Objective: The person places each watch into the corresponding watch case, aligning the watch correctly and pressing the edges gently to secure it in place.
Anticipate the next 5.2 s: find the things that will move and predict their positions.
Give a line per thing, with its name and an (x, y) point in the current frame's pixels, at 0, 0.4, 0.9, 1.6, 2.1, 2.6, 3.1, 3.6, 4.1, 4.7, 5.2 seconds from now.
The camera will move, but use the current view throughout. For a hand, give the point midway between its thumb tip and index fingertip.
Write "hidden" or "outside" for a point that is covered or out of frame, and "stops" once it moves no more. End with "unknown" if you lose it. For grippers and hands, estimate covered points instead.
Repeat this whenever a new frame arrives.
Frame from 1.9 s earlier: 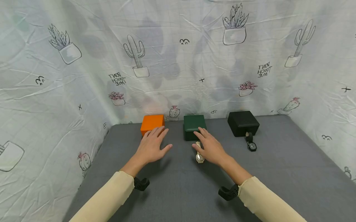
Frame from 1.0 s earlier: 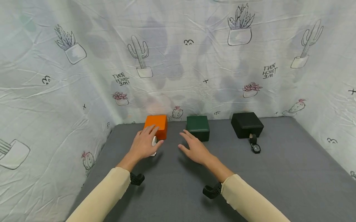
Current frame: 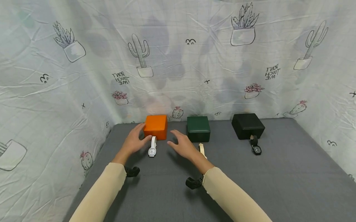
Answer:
left hand: (146, 130) (143, 128) (144, 127) (145, 127) (146, 127) (146, 126) (146, 125) (146, 125) (145, 122) (144, 120) (143, 118)
right hand: (166, 137) (165, 134) (163, 132) (161, 129) stops

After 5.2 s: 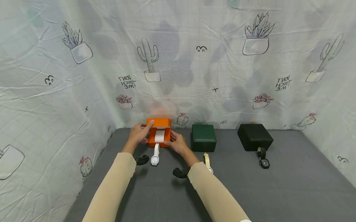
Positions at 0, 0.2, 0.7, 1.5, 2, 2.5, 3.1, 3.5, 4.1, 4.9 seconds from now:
left hand: (147, 123) (146, 123) (148, 121) (148, 123) (148, 126) (149, 126) (149, 126) (150, 130) (154, 136) (157, 135)

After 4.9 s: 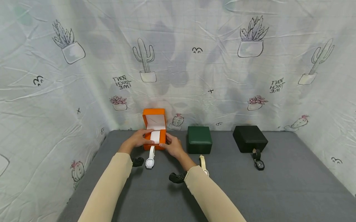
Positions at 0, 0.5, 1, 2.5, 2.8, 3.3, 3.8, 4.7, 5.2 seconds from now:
white watch cushion: (155, 137) (155, 137) (155, 136) (147, 137) (146, 139) (147, 138) (147, 138) (147, 138) (152, 138)
white wristwatch: (150, 162) (150, 162) (150, 162) (150, 162) (150, 162) (150, 162) (150, 162) (155, 158) (164, 152)
left hand: (152, 137) (153, 137) (153, 137) (144, 140) (144, 141) (144, 141) (144, 141) (144, 140) (150, 140)
right hand: (160, 138) (160, 138) (160, 138) (160, 138) (162, 138) (162, 142) (150, 159) (153, 159) (162, 151)

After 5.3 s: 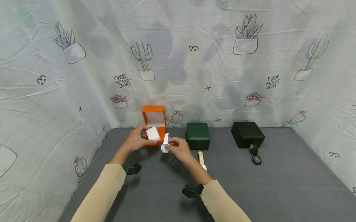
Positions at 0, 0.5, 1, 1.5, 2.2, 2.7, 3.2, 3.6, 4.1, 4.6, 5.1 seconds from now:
white watch cushion: (153, 134) (163, 136) (169, 137) (171, 141) (168, 137) (168, 135) (171, 138) (176, 139) (178, 141) stops
white wristwatch: (165, 147) (175, 142) (178, 140) (181, 143) (176, 136) (175, 135) (176, 137) (180, 138) stops
left hand: (151, 136) (161, 136) (167, 138) (170, 140) (167, 137) (166, 136) (170, 138) (171, 135) (174, 137) (175, 139) (177, 142)
right hand: (163, 145) (174, 139) (178, 136) (179, 136) (177, 136) (177, 139) (176, 137) (179, 137) stops

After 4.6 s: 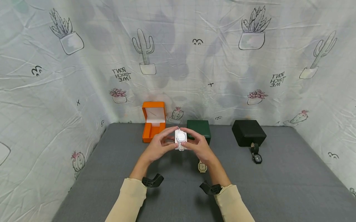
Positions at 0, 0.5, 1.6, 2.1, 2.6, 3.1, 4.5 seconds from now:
white watch cushion: (180, 139) (181, 140) (177, 140) (176, 141) (169, 141) (159, 134) (154, 130)
white wristwatch: (181, 138) (182, 138) (177, 136) (176, 137) (169, 139) (158, 132) (155, 127)
left hand: (176, 137) (178, 140) (172, 140) (171, 141) (164, 141) (155, 134) (150, 129)
right hand: (179, 136) (180, 137) (179, 139) (178, 140) (172, 141) (168, 139) (162, 139)

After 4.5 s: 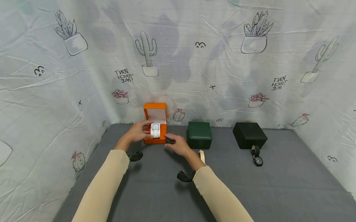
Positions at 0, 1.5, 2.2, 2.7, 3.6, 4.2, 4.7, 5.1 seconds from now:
left hand: (151, 130) (151, 130) (149, 125) (148, 106) (148, 107) (147, 111) (145, 115) (144, 116)

